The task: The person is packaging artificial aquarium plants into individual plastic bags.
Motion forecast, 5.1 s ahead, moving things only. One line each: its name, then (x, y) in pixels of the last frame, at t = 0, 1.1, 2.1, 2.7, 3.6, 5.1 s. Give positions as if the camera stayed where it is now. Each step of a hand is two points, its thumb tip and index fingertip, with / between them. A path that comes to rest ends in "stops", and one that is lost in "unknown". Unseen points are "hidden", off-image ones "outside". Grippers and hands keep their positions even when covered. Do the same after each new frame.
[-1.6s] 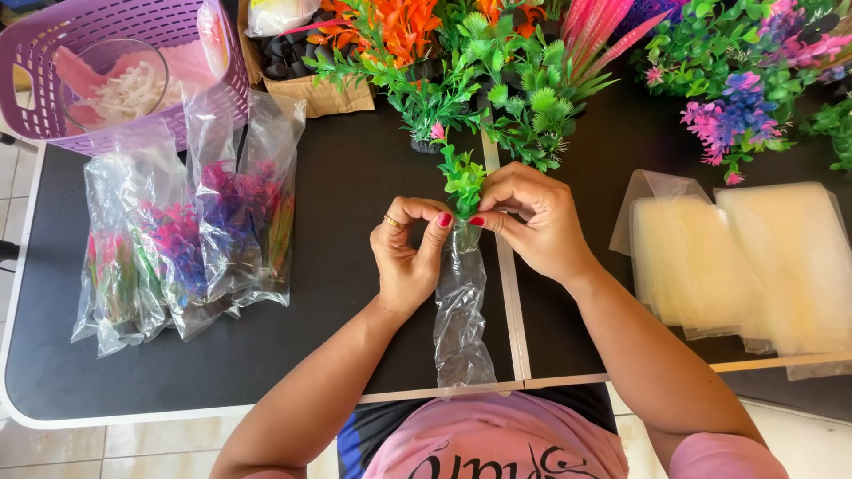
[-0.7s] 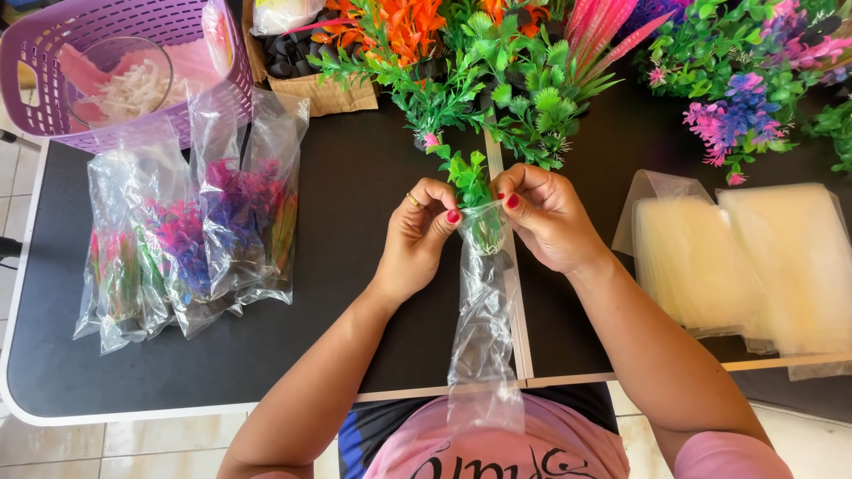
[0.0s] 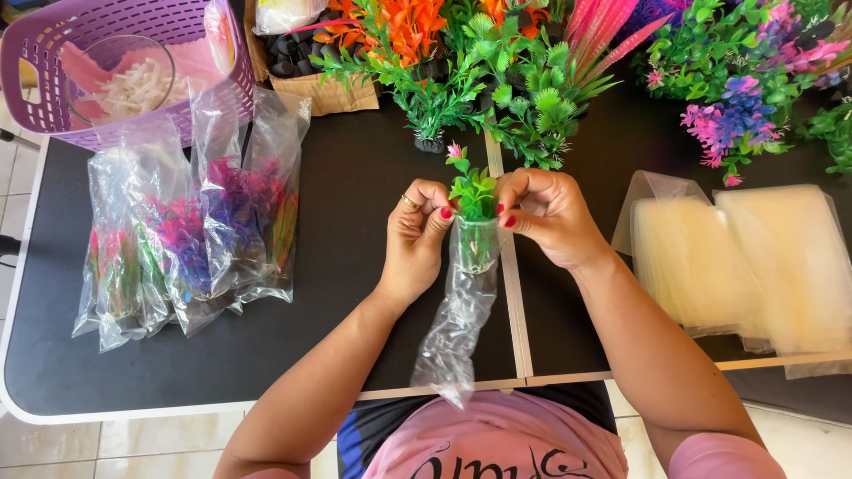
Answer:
green plastic plant with pink flower: (473, 206) (473, 201) (485, 229) (477, 201) (476, 225) (478, 247)
clear plastic bag: (462, 306) (483, 299) (457, 302) (481, 276) (458, 297) (482, 296)
left hand: (451, 203)/(447, 208) (471, 222)/(464, 228) (473, 219)/(459, 214) (446, 200)/(442, 197) (455, 219)/(445, 211) (457, 213)/(460, 218)
right hand: (492, 220)/(504, 213) (487, 202)/(489, 191) (495, 218)/(490, 232) (491, 200)/(497, 183) (494, 235)/(502, 225) (490, 206)/(495, 206)

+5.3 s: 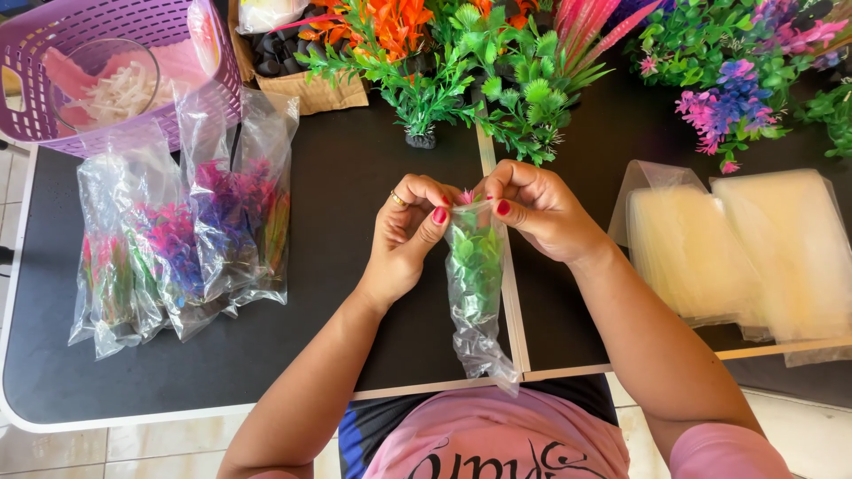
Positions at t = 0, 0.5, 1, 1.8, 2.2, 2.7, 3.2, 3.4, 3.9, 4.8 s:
green plastic plant with pink flower: (474, 255) (460, 264) (505, 216) (506, 223) (508, 226) (504, 231) (515, 243) (514, 253) (506, 262) (488, 226)
clear plastic bag: (477, 293) (456, 277) (499, 229) (511, 224) (512, 224) (513, 220) (522, 233) (518, 243) (517, 245) (500, 180)
left hand: (446, 209)/(446, 209) (434, 193)/(433, 175) (509, 265)/(506, 251) (507, 284)/(503, 263) (507, 279)/(502, 261) (502, 278)/(494, 263) (503, 283)/(499, 276) (506, 309)/(498, 283) (493, 313)/(505, 282) (500, 266)/(499, 226)
right hand: (486, 206)/(492, 205) (486, 204)/(491, 200) (561, 142)/(560, 138) (587, 124)/(591, 125) (586, 121)/(595, 120) (596, 120)/(597, 117) (556, 137)/(557, 149) (553, 140)/(552, 157) (581, 129)/(569, 137) (500, 197)/(492, 189)

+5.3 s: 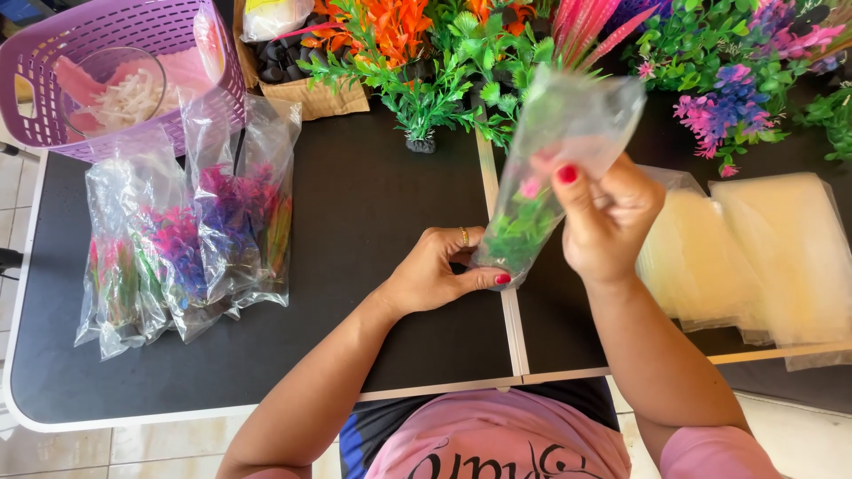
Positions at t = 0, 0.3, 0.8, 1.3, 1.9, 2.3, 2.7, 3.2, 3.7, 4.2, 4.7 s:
green plastic plant with pink flower: (520, 229) (520, 207) (506, 223) (502, 235) (512, 255) (497, 229) (509, 241) (497, 240) (349, 181) (49, 282) (105, 261)
clear plastic bag: (552, 173) (561, 145) (544, 187) (539, 200) (534, 224) (519, 183) (528, 213) (518, 210) (356, 125) (48, 263) (101, 244)
left hand: (511, 280)/(507, 261) (498, 258)/(495, 245) (477, 266)/(472, 256) (461, 290)/(457, 279) (499, 291)/(496, 276) (497, 266)/(491, 253) (498, 279)/(491, 268) (472, 274)/(478, 263) (336, 223)/(348, 201) (31, 310)/(31, 303) (78, 269)/(93, 277)
right hand: (556, 169)/(540, 164) (598, 133)/(572, 99) (651, 102)/(598, 97) (644, 102)/(591, 117) (646, 99)/(598, 124) (485, 188)/(480, 183) (594, 118)/(555, 124) (639, 99)/(553, 138) (697, 107)/(620, 94) (603, 107)/(580, 109) (549, 159)/(531, 153)

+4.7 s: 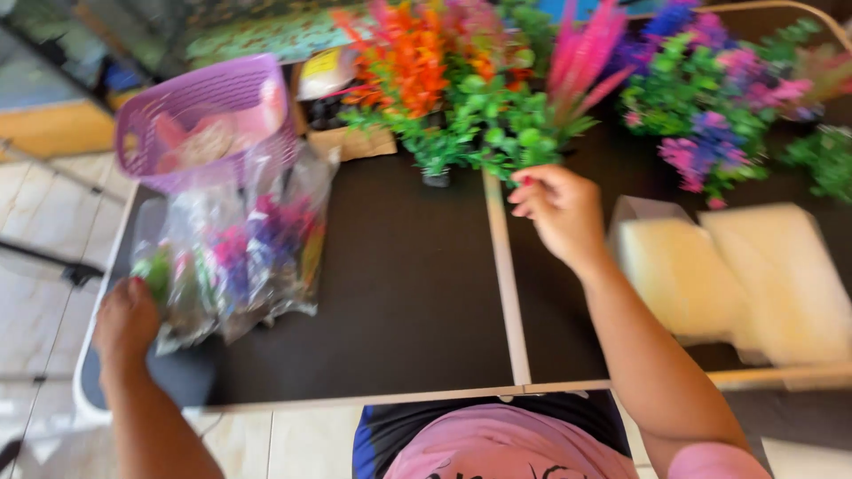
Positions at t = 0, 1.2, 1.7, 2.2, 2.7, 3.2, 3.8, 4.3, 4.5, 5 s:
green plastic plant with pink flower: (153, 274) (129, 285) stops
clear plastic bag: (152, 259) (128, 274) stops
clear plastic bag: hidden (633, 242) (650, 183) (460, 315) (464, 296) (477, 264) (504, 213) (498, 213) (499, 239) (494, 253)
left hand: (131, 280)/(140, 289) (506, 296)/(506, 271) (490, 280)/(491, 270) (503, 290)/(489, 264) (478, 251)/(477, 260) (477, 250)/(470, 253) (460, 237)/(461, 253) (446, 233)/(450, 241) (456, 244)/(443, 254) (449, 224)/(429, 200)
right hand: (530, 183)/(515, 179) (652, 236)/(646, 252) (713, 131)/(717, 137) (462, 258)/(480, 265) (483, 221)/(480, 212) (506, 194)/(497, 196) (560, 152)/(545, 166) (544, 163)/(541, 158) (499, 190)/(526, 134) (474, 229)/(498, 241)

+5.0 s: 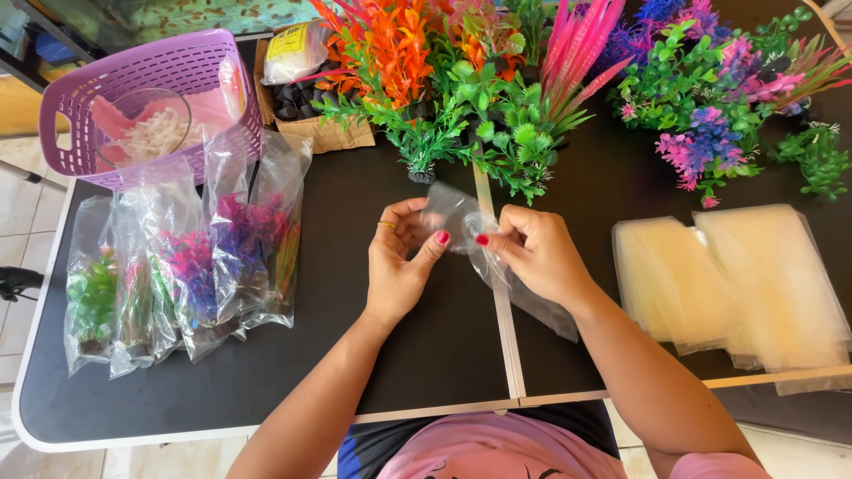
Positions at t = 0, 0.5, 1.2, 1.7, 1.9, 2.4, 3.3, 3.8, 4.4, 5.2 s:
clear plastic bag: (498, 263) (505, 285) (488, 296) (471, 278) (467, 286) (485, 256) (503, 222) (504, 220) (477, 256) (463, 303)
left hand: (449, 233)/(426, 204) (448, 236)/(436, 225) (429, 218)/(428, 216) (479, 257)/(468, 258) (478, 262)/(464, 268) (487, 278)/(480, 256) (478, 268)/(471, 253) (469, 261)/(465, 282) (481, 271)/(461, 272) (478, 251)/(471, 240)
right hand: (476, 237)/(501, 250) (460, 263)/(472, 264) (464, 243)/(459, 245) (467, 233)/(464, 209) (465, 233)/(462, 228) (505, 197)/(499, 201) (484, 214)/(488, 211) (500, 198)/(496, 195) (493, 201)/(487, 194) (466, 223)/(476, 224)

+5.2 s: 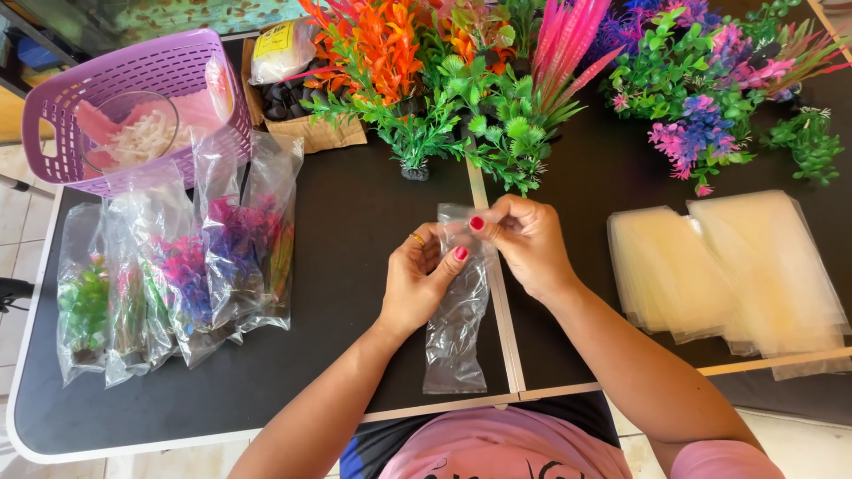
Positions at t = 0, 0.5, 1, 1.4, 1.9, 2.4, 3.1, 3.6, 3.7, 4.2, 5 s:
clear plastic bag: (459, 301) (443, 305) (442, 308) (450, 305) (455, 306) (444, 311) (439, 309) (446, 315) (448, 317) (448, 320) (455, 327)
blue and pink plastic plant: (691, 134) (691, 134) (690, 135) (710, 119) (845, 53) (665, 104) (501, 148) (527, 146) (524, 146) (517, 155) (545, 169)
left hand: (472, 248)/(466, 237) (460, 243)/(454, 249) (455, 242)/(451, 259) (453, 240)/(452, 254) (456, 242)/(457, 256) (462, 246)/(454, 259) (444, 231)/(449, 231) (460, 236)/(462, 232) (464, 242)/(457, 245) (465, 242)/(461, 251) (469, 248)/(455, 256)
right hand: (460, 220)/(469, 221) (461, 233)/(449, 215) (728, 170)/(718, 120) (745, 127)/(728, 121) (829, 91)/(845, 89) (651, 133)/(650, 125) (506, 184)/(500, 156) (522, 185)/(502, 170) (519, 184)/(505, 178) (525, 178)/(499, 185) (482, 219)/(488, 196)

